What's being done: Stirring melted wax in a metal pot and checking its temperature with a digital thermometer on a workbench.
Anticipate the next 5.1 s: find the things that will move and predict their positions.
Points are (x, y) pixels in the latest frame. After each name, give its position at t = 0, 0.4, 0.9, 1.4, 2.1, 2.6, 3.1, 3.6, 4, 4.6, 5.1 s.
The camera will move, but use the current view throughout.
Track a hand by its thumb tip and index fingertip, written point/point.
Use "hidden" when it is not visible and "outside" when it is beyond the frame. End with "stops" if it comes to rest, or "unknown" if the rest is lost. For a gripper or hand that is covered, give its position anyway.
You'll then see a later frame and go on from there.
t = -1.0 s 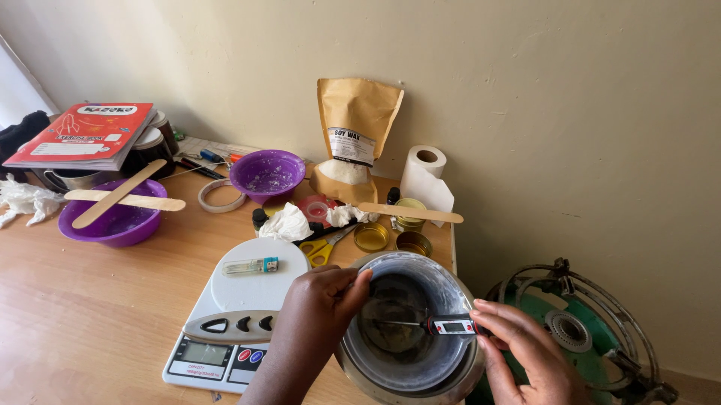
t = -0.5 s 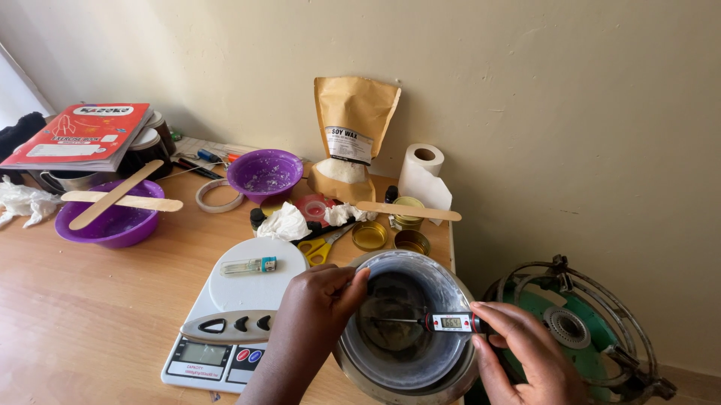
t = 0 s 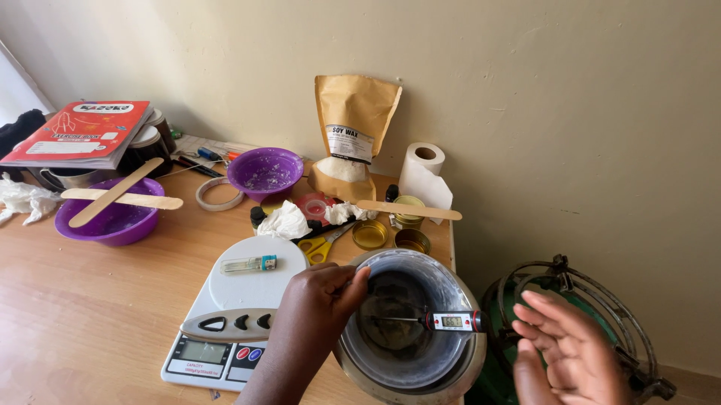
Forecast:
right hand: (524, 339)/(534, 299) (524, 341)/(552, 314) (599, 328)/(557, 302) (535, 339)/(533, 298) (528, 360)/(531, 301) (525, 355)/(521, 298) (522, 354)/(518, 295) (522, 354)/(519, 300) (523, 354)/(520, 299) (512, 348)/(515, 295) (510, 353)/(512, 300)

